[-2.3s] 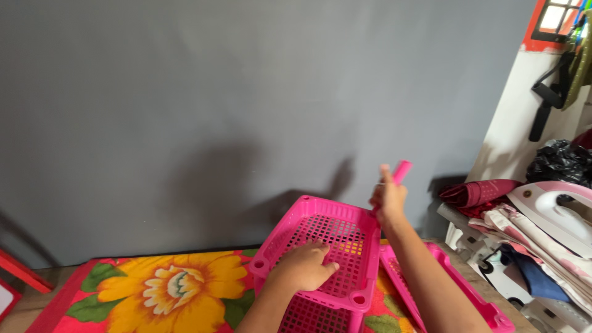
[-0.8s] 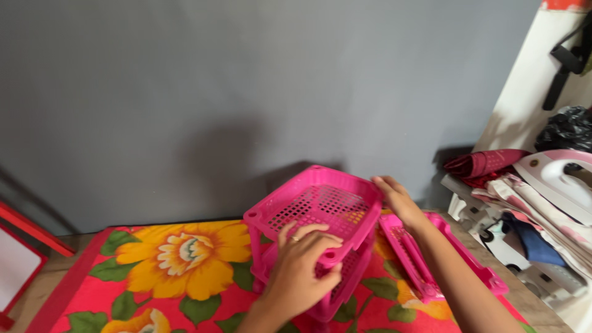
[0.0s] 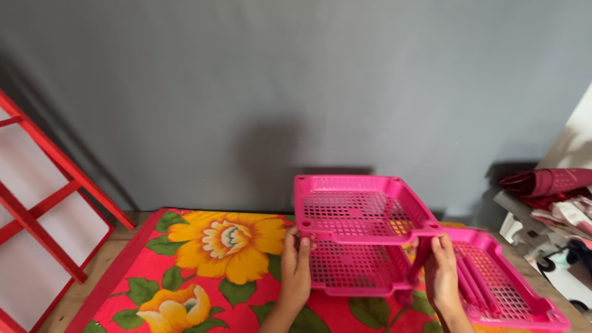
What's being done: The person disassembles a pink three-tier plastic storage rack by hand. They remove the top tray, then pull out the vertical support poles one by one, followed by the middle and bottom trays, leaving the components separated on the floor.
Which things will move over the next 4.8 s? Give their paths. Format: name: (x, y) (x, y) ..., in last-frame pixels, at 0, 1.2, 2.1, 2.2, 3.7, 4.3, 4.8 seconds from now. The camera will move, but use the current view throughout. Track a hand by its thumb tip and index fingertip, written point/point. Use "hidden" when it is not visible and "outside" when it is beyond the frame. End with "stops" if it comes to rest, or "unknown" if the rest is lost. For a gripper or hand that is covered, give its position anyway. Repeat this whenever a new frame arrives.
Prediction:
pink perforated tray: (359, 209) (367, 204) (357, 199) (353, 200) (357, 197) (362, 195) (372, 188)
pink perforated tray with feet: (353, 268) (359, 261) (339, 251) (335, 251) (349, 249) (353, 245) (361, 239)
pink support pole: hidden hidden (293, 217) (291, 217) (301, 203) (309, 197) hidden
pink support pole: (419, 259) (425, 261) (395, 264) (393, 265) (363, 255) (364, 249) (326, 213)
left hand: (306, 238)/(309, 229) (303, 221)/(303, 213) (394, 255)/(384, 244) (395, 253)/(389, 244) (366, 243)/(362, 238) (365, 239)/(362, 235) (320, 202)/(316, 197)
right hand: (437, 238)/(425, 231) (446, 245)/(432, 236) (432, 215)/(429, 206) (429, 207)/(418, 198) (423, 211)/(417, 209) (426, 211)/(426, 205) (404, 235)/(407, 227)

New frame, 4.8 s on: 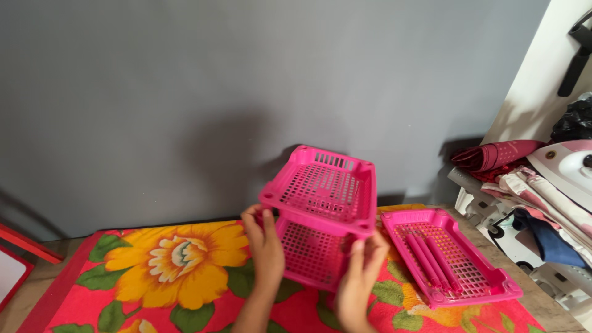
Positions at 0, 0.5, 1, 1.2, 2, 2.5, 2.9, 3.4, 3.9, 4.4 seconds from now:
pink perforated tray: (322, 190) (307, 196) (302, 199) (297, 202) (300, 185) (399, 177) (491, 235) (458, 253) (437, 250) (437, 250)
pink perforated tray with feet: (314, 250) (299, 254) (308, 252) (304, 259) (303, 260) (303, 260) (303, 260) (303, 260) (306, 251) (301, 253)
pink support pole: hidden (323, 261) (262, 263) (250, 266) (253, 279) (256, 291) stops
pink support pole: hidden (363, 206) (367, 235) (362, 243) (373, 244) stops
pink support pole: (271, 227) (250, 231) (242, 212) (237, 214) (242, 210) stops
left hand: (265, 212)/(262, 206) (339, 265)/(319, 245) (266, 245)/(258, 232) (256, 241)/(251, 228) (252, 230)/(249, 217) (360, 263)/(354, 235) (366, 263)/(363, 243) (347, 261)/(344, 242) (326, 279)/(331, 267) (311, 285)/(320, 274)
right hand: (360, 241)/(363, 230) (376, 203)/(393, 191) (376, 205)/(371, 201) (373, 208)/(370, 203) (386, 194)/(382, 190) (494, 187)/(484, 184) (525, 258)/(540, 270) (454, 289)/(469, 285) (416, 286)/(427, 269) (397, 270)/(406, 254)

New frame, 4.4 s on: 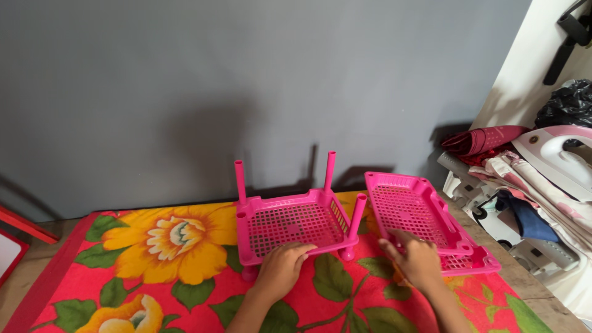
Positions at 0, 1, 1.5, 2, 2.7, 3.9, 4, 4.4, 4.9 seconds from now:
pink perforated tray with feet: (293, 228) (294, 227) (290, 226) (290, 225) (292, 228) (291, 247) (291, 249) (287, 247) (286, 242)
pink support pole: (244, 237) (244, 237) (244, 237) (244, 237) (244, 237) (219, 226) (222, 217) (222, 208) (222, 208)
pink support pole: (357, 216) (352, 211) (347, 208) (350, 210) (363, 197) (417, 235) stops
pink support pole: (329, 171) (329, 171) (329, 171) (329, 171) (329, 171) (357, 203) (363, 217) (359, 220) (358, 213)
pink support pole: (240, 182) (240, 182) (240, 182) (240, 182) (240, 182) (261, 180) (274, 180) (274, 173) (274, 173)
pink plastic rack foot: (249, 273) (249, 273) (249, 273) (249, 273) (249, 273) (227, 268) (228, 258) (227, 247) (227, 247)
left hand: (303, 256)/(312, 246) (327, 252)/(322, 244) (325, 251)/(320, 244) (323, 252)/(321, 242) (324, 255)/(321, 245) (318, 297)/(313, 287) (302, 301)/(303, 291) (347, 289)/(327, 246) (341, 283)/(324, 248)
right hand: (383, 243)/(392, 228) (342, 196)/(355, 214) (339, 195)/(347, 213) (339, 202)/(347, 218) (361, 191)/(359, 210) (351, 197)/(352, 201) (358, 210)/(356, 216) (350, 202)/(364, 222) (340, 202)/(353, 223)

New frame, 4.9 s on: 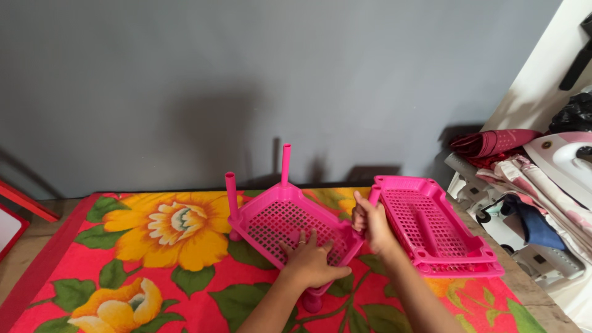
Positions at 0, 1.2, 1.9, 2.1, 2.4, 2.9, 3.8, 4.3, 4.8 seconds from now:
pink perforated tray with feet: (294, 234) (294, 234) (301, 234) (307, 235) (302, 231) (287, 234) stops
pink support pole: (232, 196) (232, 196) (249, 182) (267, 174) (297, 163) (303, 164) stops
pink support pole: (369, 208) (370, 207) (431, 223) (432, 233) stops
pink support pole: (285, 164) (285, 164) (309, 166) (331, 170) (357, 184) (353, 197) (358, 196) (359, 192) (404, 179)
left hand: (348, 277)/(331, 242) (346, 275)/(328, 239) (333, 284)/(355, 258) (317, 287)/(349, 273) (268, 269)/(291, 265) (329, 259)/(320, 232) (324, 267)/(325, 239) (325, 268)/(326, 240) (321, 271)/(328, 242)
right hand: (350, 196)/(361, 218) (359, 186)/(369, 205) (413, 217)/(424, 205) (370, 213)/(369, 209) (337, 238)/(338, 229) (355, 218)/(377, 211) (346, 178)/(347, 188) (348, 179)/(355, 197) (401, 178)/(406, 175)

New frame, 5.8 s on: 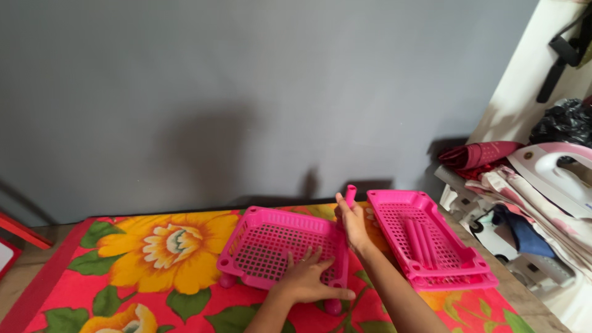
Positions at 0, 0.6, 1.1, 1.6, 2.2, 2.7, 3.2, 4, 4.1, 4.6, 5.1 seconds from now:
pink perforated tray with feet: (287, 252) (287, 250) (286, 249) (288, 251) (287, 249) (294, 254) (317, 224) (312, 223) (317, 221) stops
pink support pole: (349, 205) (348, 203) (348, 203) (347, 206) (409, 215) (422, 251) stops
pink plastic rack foot: hidden hidden hidden hidden hidden hidden (358, 222) (342, 249) (341, 250) (338, 251) (345, 253)
left hand: (351, 303)/(331, 257) (348, 301)/(331, 257) (348, 301)/(331, 259) (349, 303)/(333, 261) (345, 302)/(333, 266) (349, 304)/(344, 274) (326, 275)/(328, 254) (324, 240)/(322, 231) (321, 242)/(320, 230) (318, 244)/(317, 232) (326, 236)/(326, 236)
right hand: (340, 193)/(342, 207) (336, 192)/(345, 210) (341, 192)/(346, 205) (336, 199)/(345, 207) (408, 218)/(415, 211) (366, 219)/(362, 216) (368, 205)/(360, 212) (350, 236)/(345, 243) (351, 238)/(344, 246) (345, 240)/(342, 241) (351, 245)/(347, 244)

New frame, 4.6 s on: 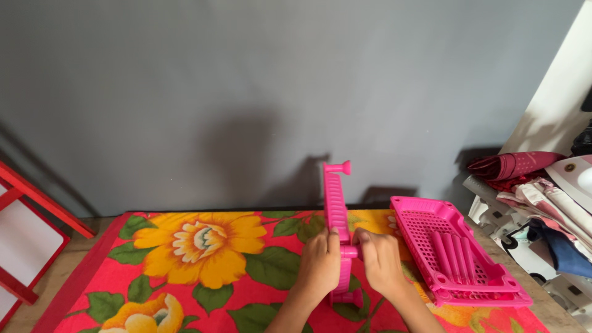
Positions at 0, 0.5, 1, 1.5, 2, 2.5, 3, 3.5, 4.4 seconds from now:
pink plastic rack foot: (355, 251) (363, 253) (365, 255) (361, 254) (362, 251) (364, 252) stops
left hand: (337, 242)/(336, 231) (344, 235)/(345, 236) (342, 234)/(345, 241) (344, 239)/(345, 238) (342, 232)/(345, 240) (342, 235)/(346, 237) (341, 236)/(345, 240) (343, 239)/(343, 240) (340, 240)/(340, 236)
right hand: (363, 241)/(360, 241) (369, 245)/(365, 245) (365, 247)/(367, 247) (366, 249)/(367, 247) (378, 245)/(369, 244) (378, 242)/(367, 244) (375, 244)/(368, 244) (368, 241)/(363, 235) (364, 270)/(362, 237)

